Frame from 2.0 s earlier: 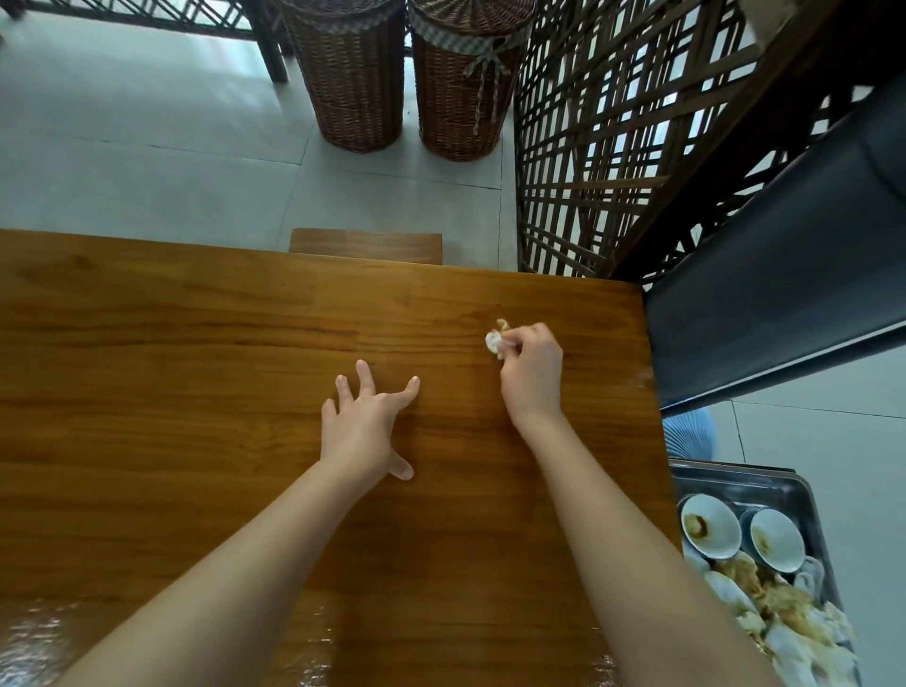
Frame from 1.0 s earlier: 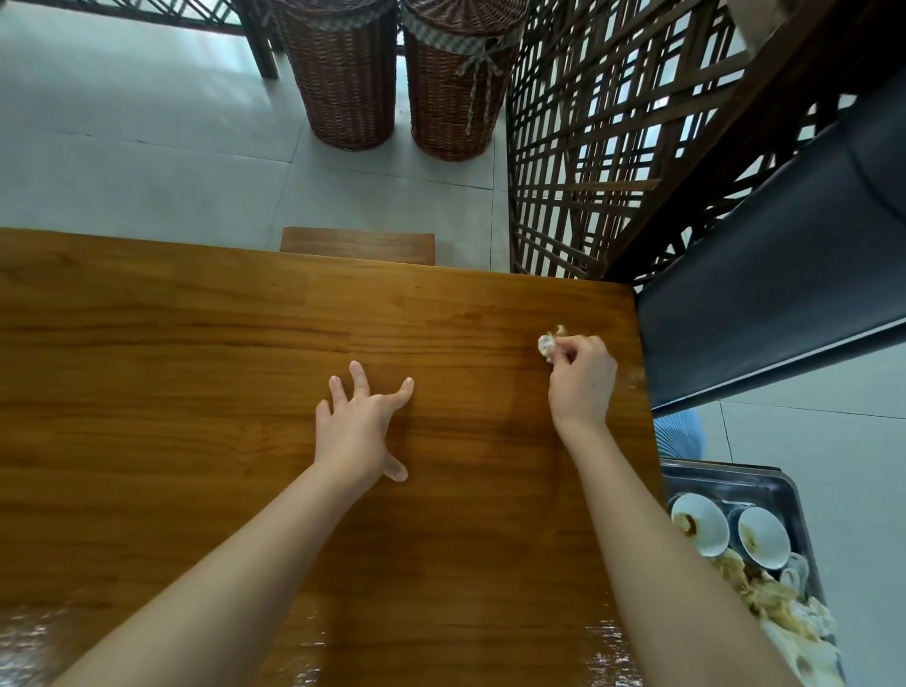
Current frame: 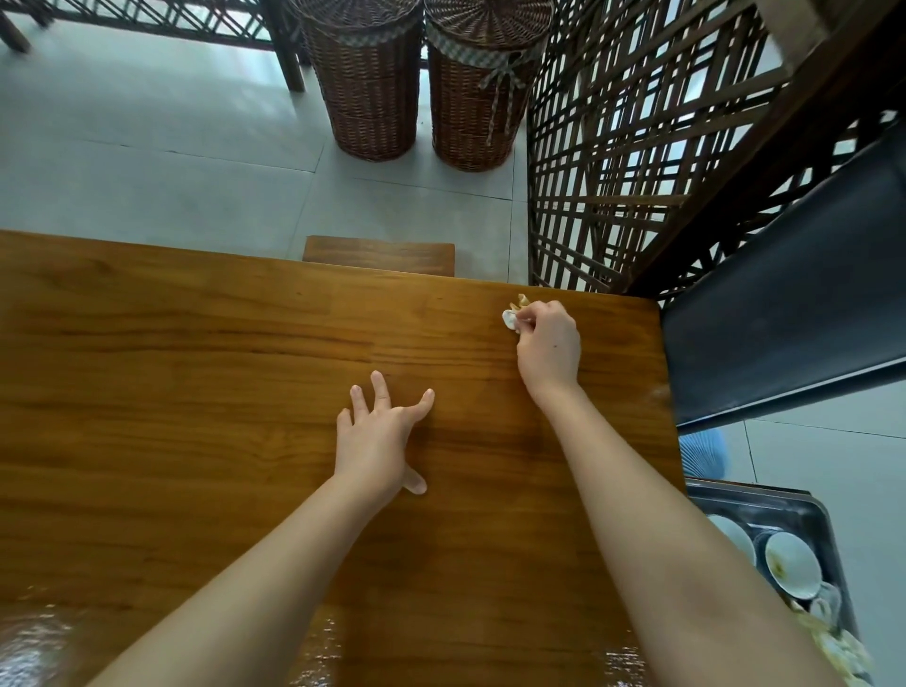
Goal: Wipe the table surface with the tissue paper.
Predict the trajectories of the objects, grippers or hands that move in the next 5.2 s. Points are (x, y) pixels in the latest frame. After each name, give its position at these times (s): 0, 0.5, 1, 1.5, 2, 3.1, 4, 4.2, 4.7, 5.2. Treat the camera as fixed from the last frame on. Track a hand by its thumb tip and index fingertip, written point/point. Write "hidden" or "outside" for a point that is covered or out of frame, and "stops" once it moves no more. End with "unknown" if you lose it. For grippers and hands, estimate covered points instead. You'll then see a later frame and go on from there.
crumpled stained white tissue: (514, 316) (534, 308) (465, 332) (569, 333) (503, 415) (466, 375) (549, 489) (519, 572) outside outside
left hand: (419, 480)/(427, 380) (419, 482)/(427, 382) (389, 483)/(384, 372) (390, 482)/(387, 373) (389, 486)/(386, 376) (392, 483)/(386, 374) (393, 480)/(387, 376) (392, 488)/(388, 405) (502, 647)/(517, 557) outside
right hand: (523, 318)/(519, 309) (542, 310)/(540, 302) (477, 327)/(472, 320) (578, 335)/(578, 323) (523, 420)/(507, 411) (475, 385)/(474, 372) (549, 489)/(544, 493) (518, 574)/(513, 568) outside outside

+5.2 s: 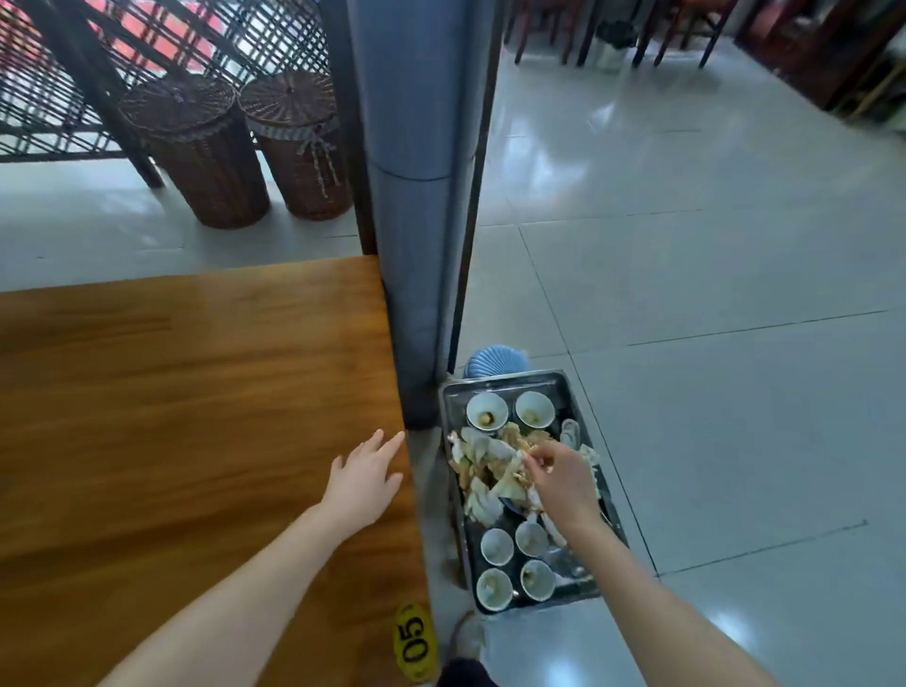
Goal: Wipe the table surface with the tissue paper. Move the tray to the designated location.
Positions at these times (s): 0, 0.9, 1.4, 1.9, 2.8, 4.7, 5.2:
small brownish tissue scrap: hidden hidden hidden (415, 513) (415, 513) (415, 513) (423, 547)
left hand: (399, 467)/(400, 426) (467, 483)/(461, 444) (502, 522)/(477, 487) (474, 645)/(450, 602) outside unknown
right hand: (523, 455)/(524, 464) (589, 484)/(588, 482) (632, 465)/(613, 453) (610, 537)/(588, 528) outside/(475, 684) unknown

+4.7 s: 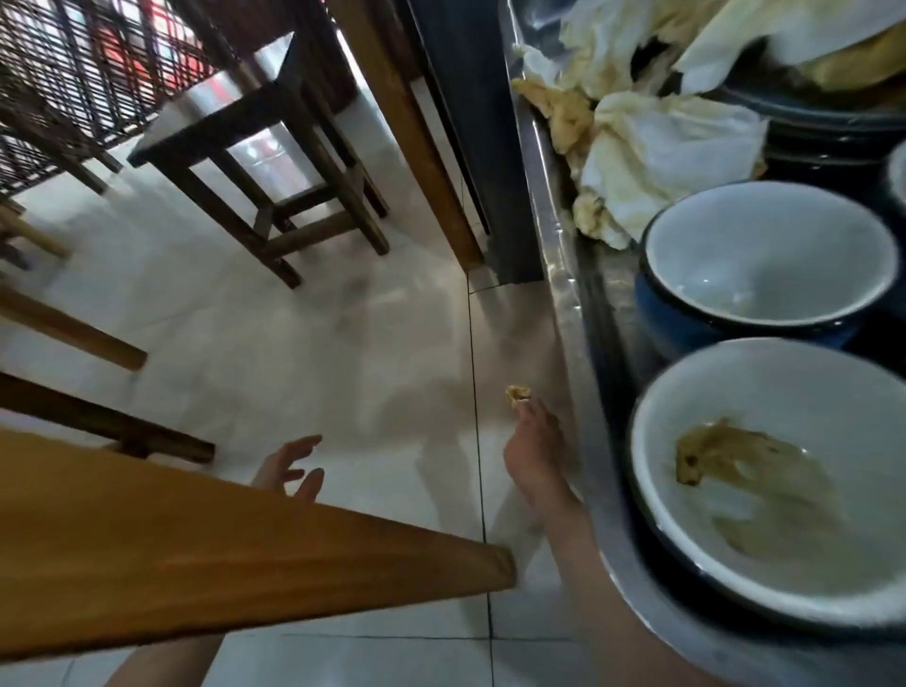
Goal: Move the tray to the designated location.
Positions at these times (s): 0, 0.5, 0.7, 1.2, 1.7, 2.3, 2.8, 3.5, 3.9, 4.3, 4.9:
small brownish tissue scrap: (518, 394) (516, 438) (515, 464) (508, 585) hidden hidden hidden hidden hidden hidden hidden

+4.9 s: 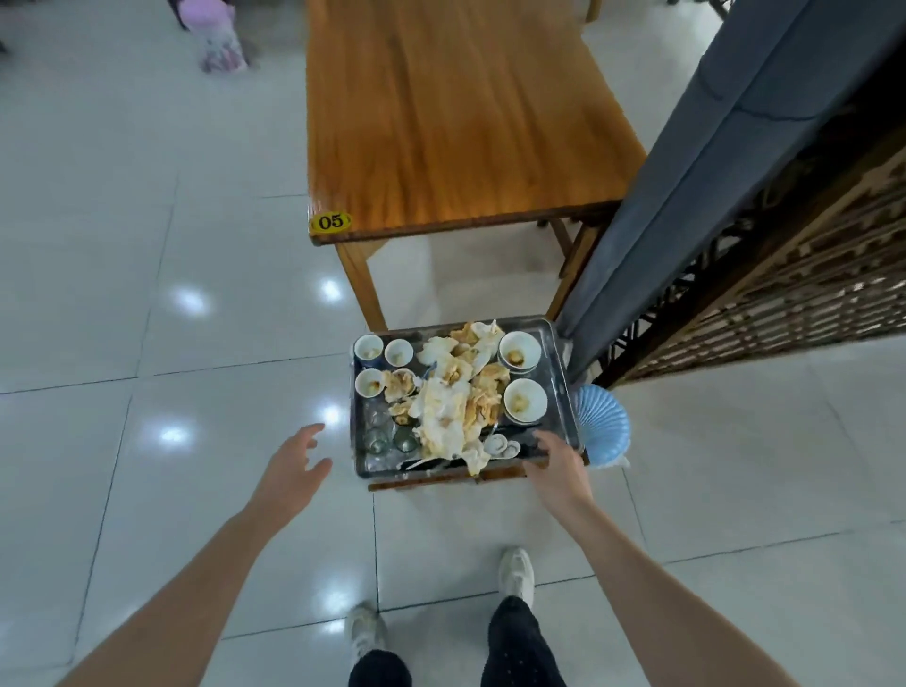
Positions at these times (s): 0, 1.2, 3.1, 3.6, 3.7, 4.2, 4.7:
metal tray of dirty dishes: (460, 398) (463, 395) (483, 404) (593, 425) (638, 446) outside outside
left hand: (326, 460)/(322, 427) (354, 397)/(344, 375) (324, 384)/(307, 336) unknown
right hand: (528, 464)/(531, 430) (556, 385)/(558, 351) (659, 357)/(668, 311) outside outside outside unknown

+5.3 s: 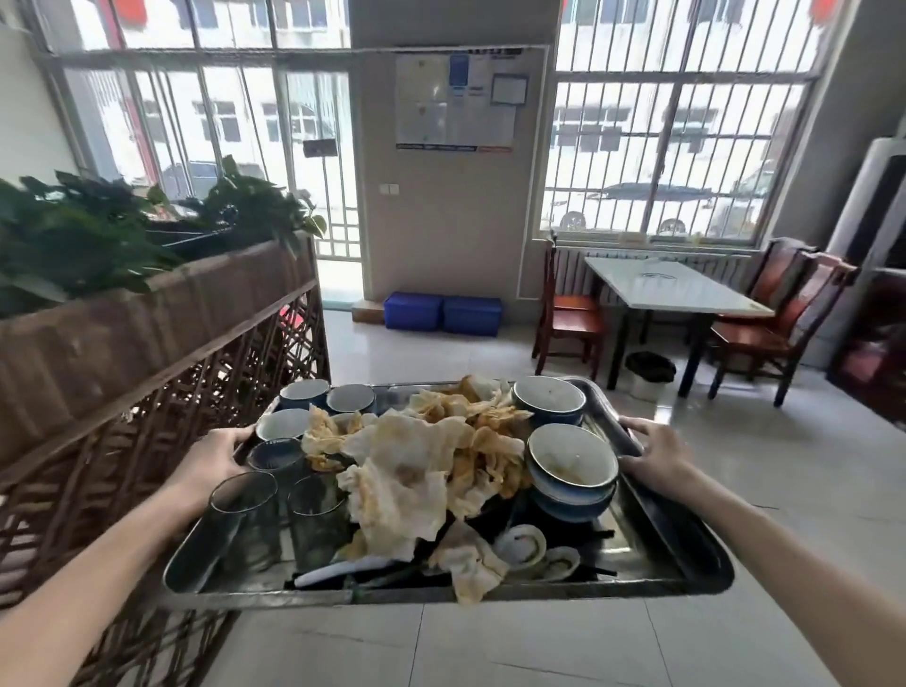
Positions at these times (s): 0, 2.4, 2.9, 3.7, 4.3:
metal tray of dirty dishes: (444, 486) (447, 250) (454, 244) (470, 248) (468, 285)
right hand: (617, 462)/(618, 422) (485, 239)/(488, 234) (485, 234)/(489, 230) (497, 245)/(500, 241) (493, 284)/(495, 279)

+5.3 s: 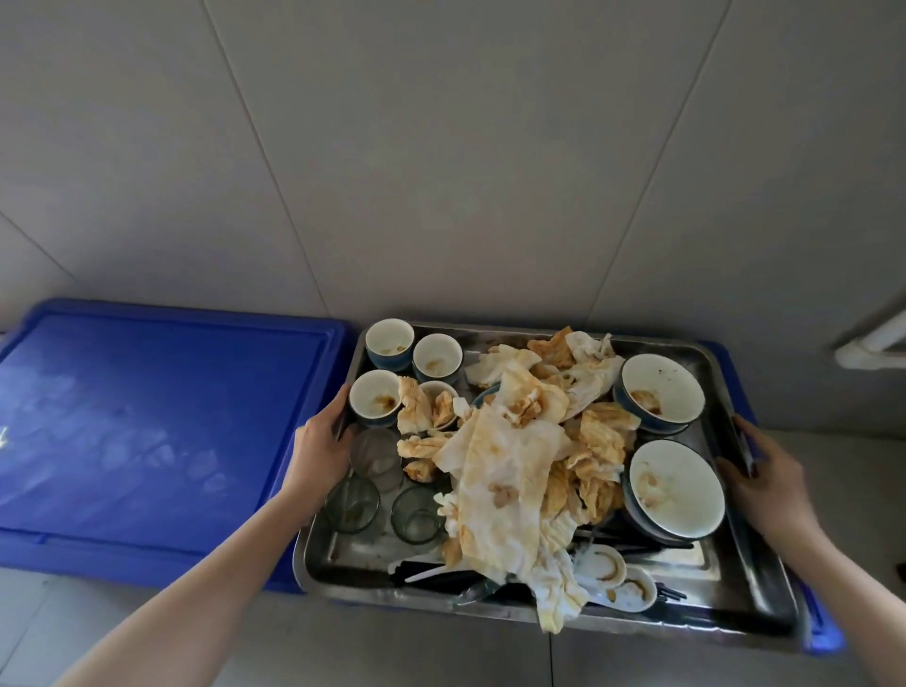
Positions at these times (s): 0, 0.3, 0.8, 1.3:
metal tray of dirty dishes: (538, 475) (554, 464) (551, 457) (551, 448)
left hand: (364, 422)/(358, 377) (382, 413)/(373, 365) (382, 411)/(371, 366) (345, 390)/(345, 349)
right hand: (715, 464)/(733, 416) (721, 450)/(739, 404) (722, 445)/(746, 401) (752, 432)/(755, 388)

